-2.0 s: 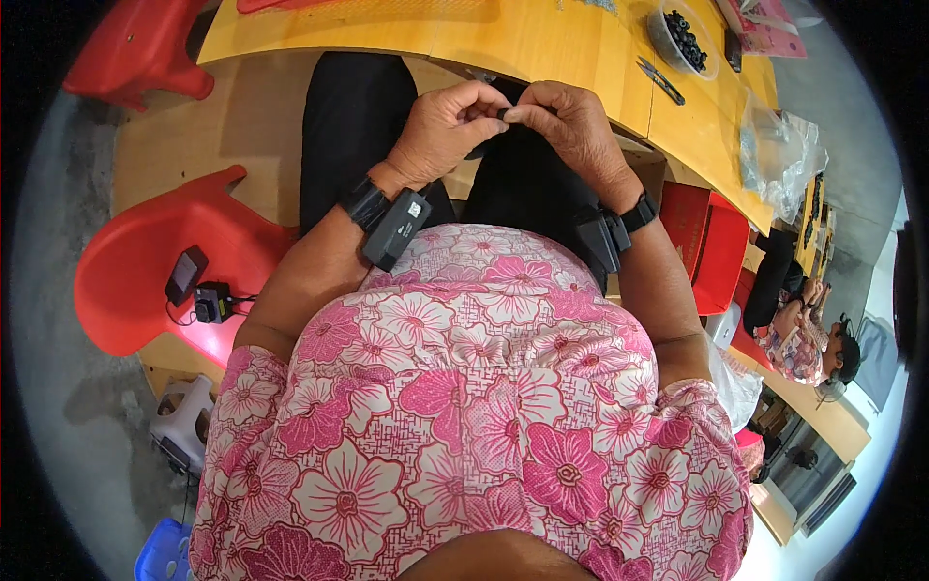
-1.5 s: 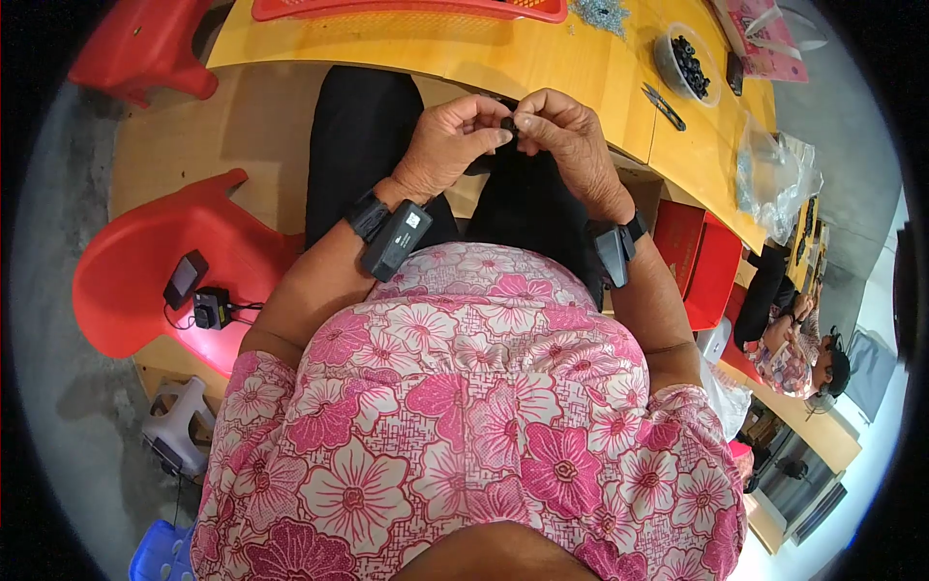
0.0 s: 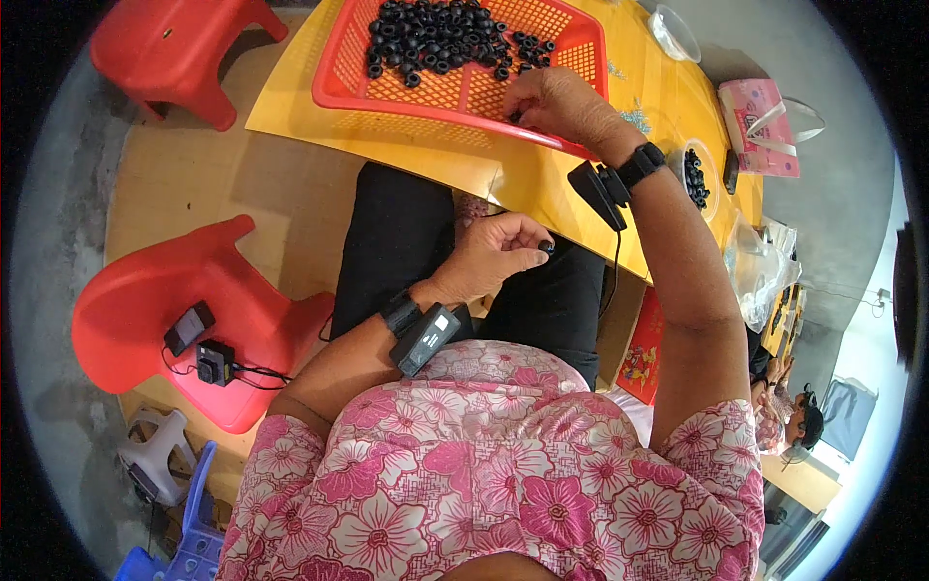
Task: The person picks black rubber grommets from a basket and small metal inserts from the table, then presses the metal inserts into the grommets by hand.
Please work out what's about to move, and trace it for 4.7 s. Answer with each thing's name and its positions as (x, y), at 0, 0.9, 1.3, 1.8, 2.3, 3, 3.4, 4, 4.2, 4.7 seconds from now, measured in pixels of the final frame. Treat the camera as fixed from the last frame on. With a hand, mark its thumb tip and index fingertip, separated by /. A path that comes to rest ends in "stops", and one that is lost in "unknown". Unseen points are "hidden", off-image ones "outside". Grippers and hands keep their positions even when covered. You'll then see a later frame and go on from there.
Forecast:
black rubber grommet: (546, 247) (497, 228) (486, 256) (483, 272) (478, 280) stops
black rubber grommet: (515, 116) (553, 193) (531, 249) (505, 265) (492, 274) (487, 275) stops
left hand: (541, 259)/(547, 245) (493, 236)/(496, 224) (479, 265)/(486, 249) (479, 284)/(482, 270) (477, 290)/(477, 278) stops
right hand: (527, 120)/(512, 107) (560, 194)/(546, 178) (539, 252)/(528, 235) (514, 272)/(506, 254) (499, 280)/(491, 263) (494, 281)/(485, 265) (493, 284)/(484, 267) (487, 285)/(479, 271) (488, 286)/(479, 271) (495, 281)/(487, 269)

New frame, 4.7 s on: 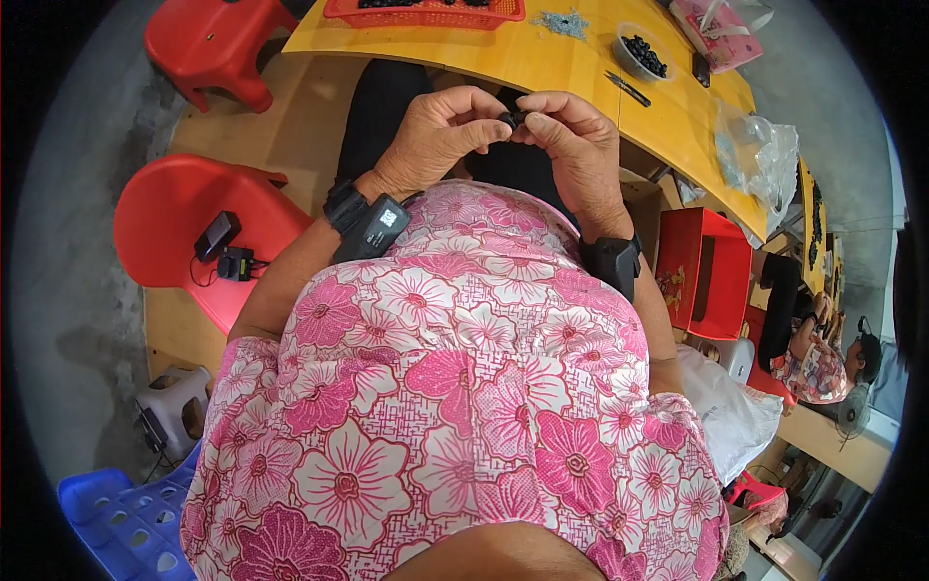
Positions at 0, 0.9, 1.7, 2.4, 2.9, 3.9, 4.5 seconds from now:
right hand: (533, 118)/(523, 103) (534, 122)/(520, 115) (528, 117)/(522, 108) (540, 120)/(531, 112) (540, 113)/(516, 127) stops

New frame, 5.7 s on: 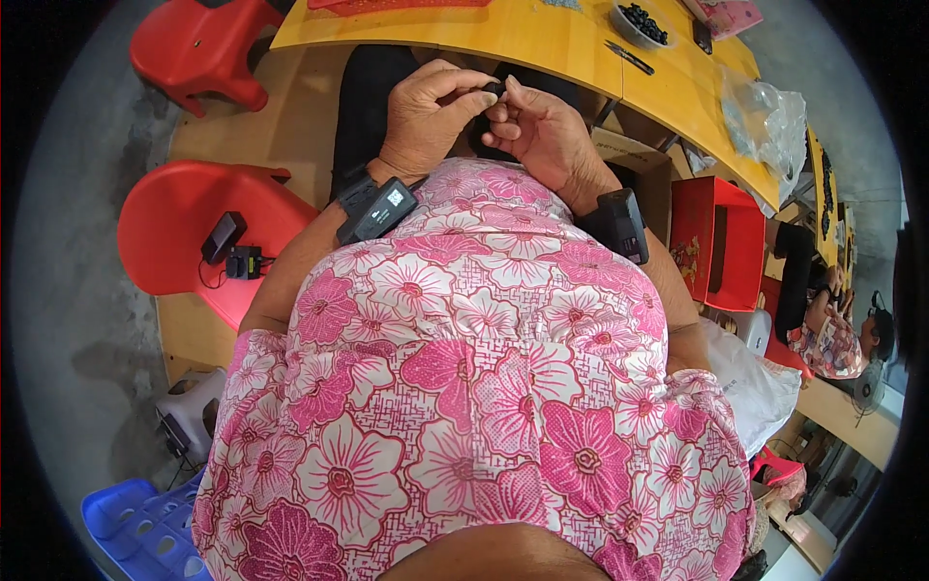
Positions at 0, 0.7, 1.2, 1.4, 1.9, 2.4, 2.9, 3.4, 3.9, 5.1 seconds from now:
black rubber grommet: (492, 89) (502, 91) (502, 96) (500, 92) (502, 87) (498, 80) (492, 86) (489, 85) (490, 93) outside
black rubber grommet: (499, 89) (509, 92) hidden hidden hidden (506, 81) (503, 87) (501, 85) hidden outside
left hand: (485, 98)/(489, 81) (499, 99)/(503, 85) (496, 92)/(514, 81) (497, 92)/(510, 76) (515, 114)/(512, 65) (497, 105)/(504, 66) (485, 94)/(494, 76) (488, 95)/(489, 77) (503, 102)/(510, 77) (548, 41)/(559, 27)
right hand: (517, 78)/(500, 100) (522, 83)/(505, 97) (514, 89)/(505, 106) (513, 90)/(497, 97) (505, 100)/(499, 79) (516, 80)/(493, 85) (521, 75)/(490, 95) (516, 77)/(491, 93) (503, 95)/(482, 97) outside

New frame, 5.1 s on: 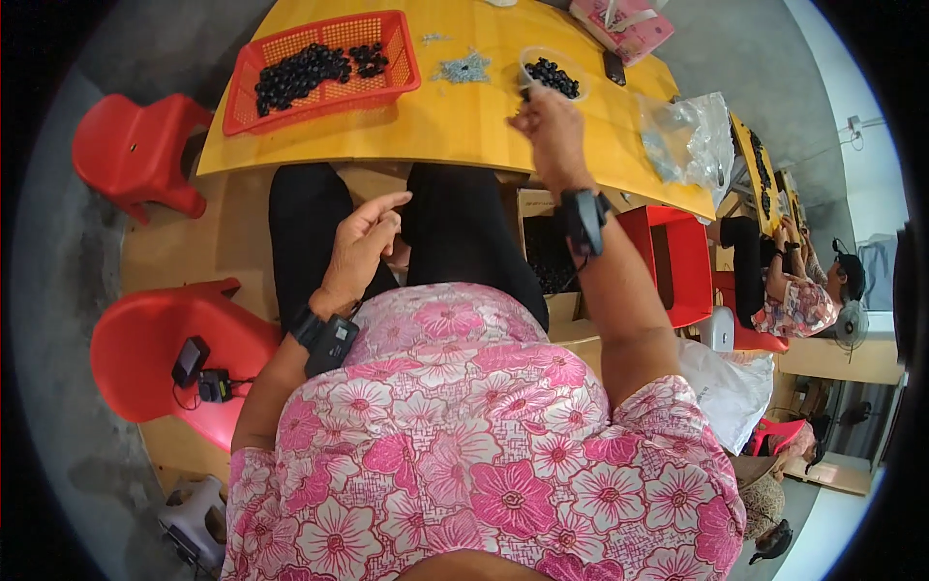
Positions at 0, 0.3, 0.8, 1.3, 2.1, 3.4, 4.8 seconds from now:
black rubber grommet: hidden hidden hidden (300, 71) (352, 207) (383, 184) hidden
left hand: (396, 219)/(407, 197) (376, 210)/(392, 192) (363, 202)/(376, 179) (351, 201)/(362, 180) (333, 211)/(356, 212) (368, 189)/(382, 189) (326, 196)/(336, 194)
right hand: (535, 85)/(522, 97) (569, 54)/(566, 59) (343, 36)/(333, 27) (307, 70)/(295, 61) (359, 210)/(350, 206) (431, 99)/(436, 96) (306, 162)/(285, 149)

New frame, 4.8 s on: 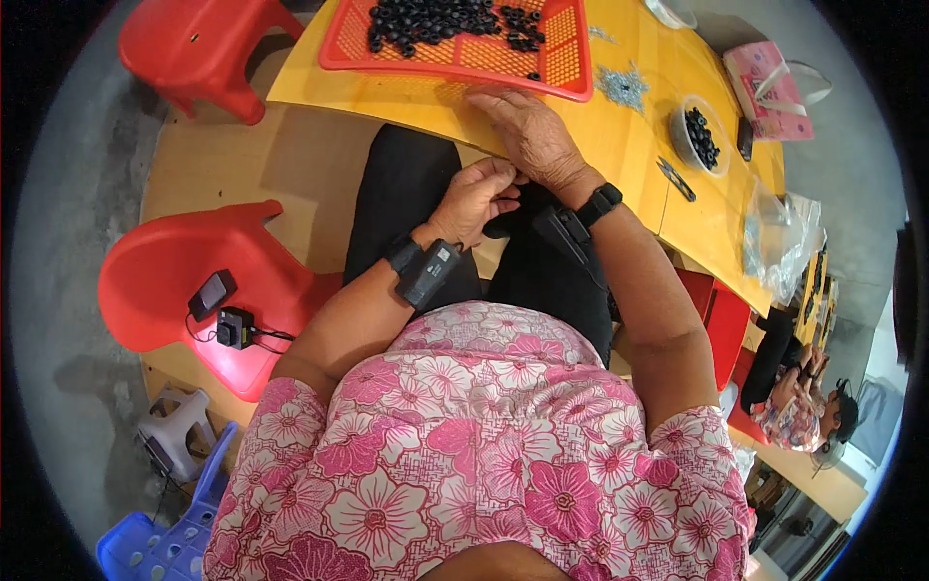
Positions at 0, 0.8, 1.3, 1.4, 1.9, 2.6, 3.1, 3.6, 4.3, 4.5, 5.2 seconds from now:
black rubber grommet: hidden (506, 161) (520, 172) (520, 175) (514, 179) (516, 190) (511, 189) (510, 186) (500, 184) (500, 183) (521, 189)
small metal insert: hidden hidden hidden hidden hidden (522, 194) (517, 192) (515, 188) (505, 187) (505, 185) hidden
left hand: (508, 168)/(517, 170) (498, 159)/(507, 165) (509, 170)/(518, 174) (508, 173)/(516, 177) (507, 180)/(514, 181) (507, 190)/(514, 190) (505, 189)/(511, 192) (501, 185)/(509, 188) (491, 182)/(499, 184) (492, 183)/(500, 184) (512, 190)/(521, 188)
right hand: (498, 122)/(479, 97) (460, 84)/(453, 64) (511, 117)/(511, 111) (525, 130)/(525, 124) (536, 170)/(536, 161) (528, 187)/(529, 178) (525, 185)/(520, 177) (522, 183)/(518, 177) (507, 184)/(505, 174) (510, 185)/(509, 173) (525, 202)/(523, 183)

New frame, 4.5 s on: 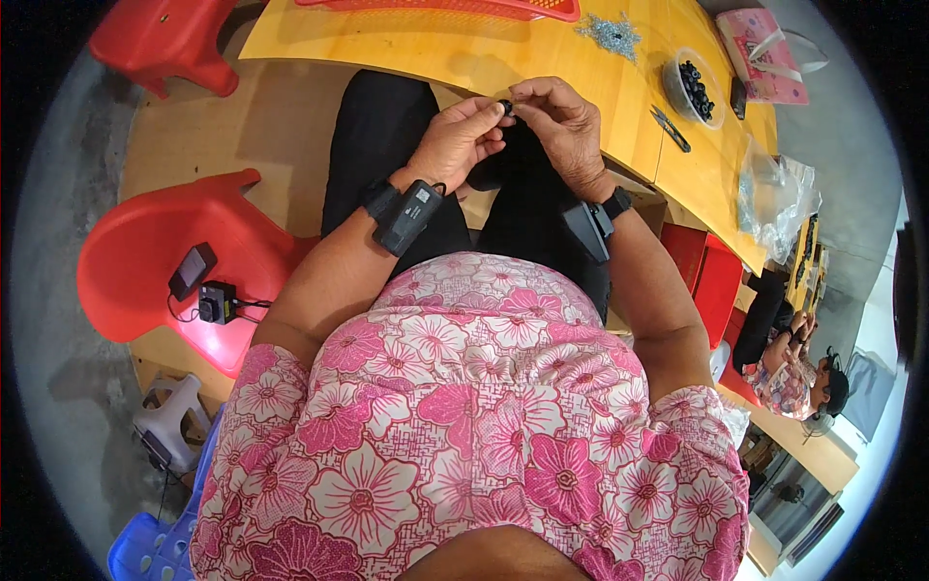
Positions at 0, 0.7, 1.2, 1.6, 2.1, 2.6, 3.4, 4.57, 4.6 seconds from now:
black rubber grommet: (505, 107) (532, 113) (535, 131) (551, 75) (592, 74) (616, 74) (646, 96) (646, 219) (661, 256)
black rubber grommet: hidden hidden hidden hidden hidden hidden outside (784, 275) (787, 308)
left hand: (495, 108)/(504, 110) (520, 114)/(531, 114) (523, 131)/(536, 129) (532, 77)/(547, 78) (574, 74)/(586, 77) (605, 70)/(613, 79) (642, 93)/(643, 101) (635, 223)/(644, 211) (652, 262)/(660, 247)
right hand: (517, 110)/(516, 94) (536, 127)/(535, 104) (546, 144)/(543, 129) (585, 76)/(572, 61) unknown

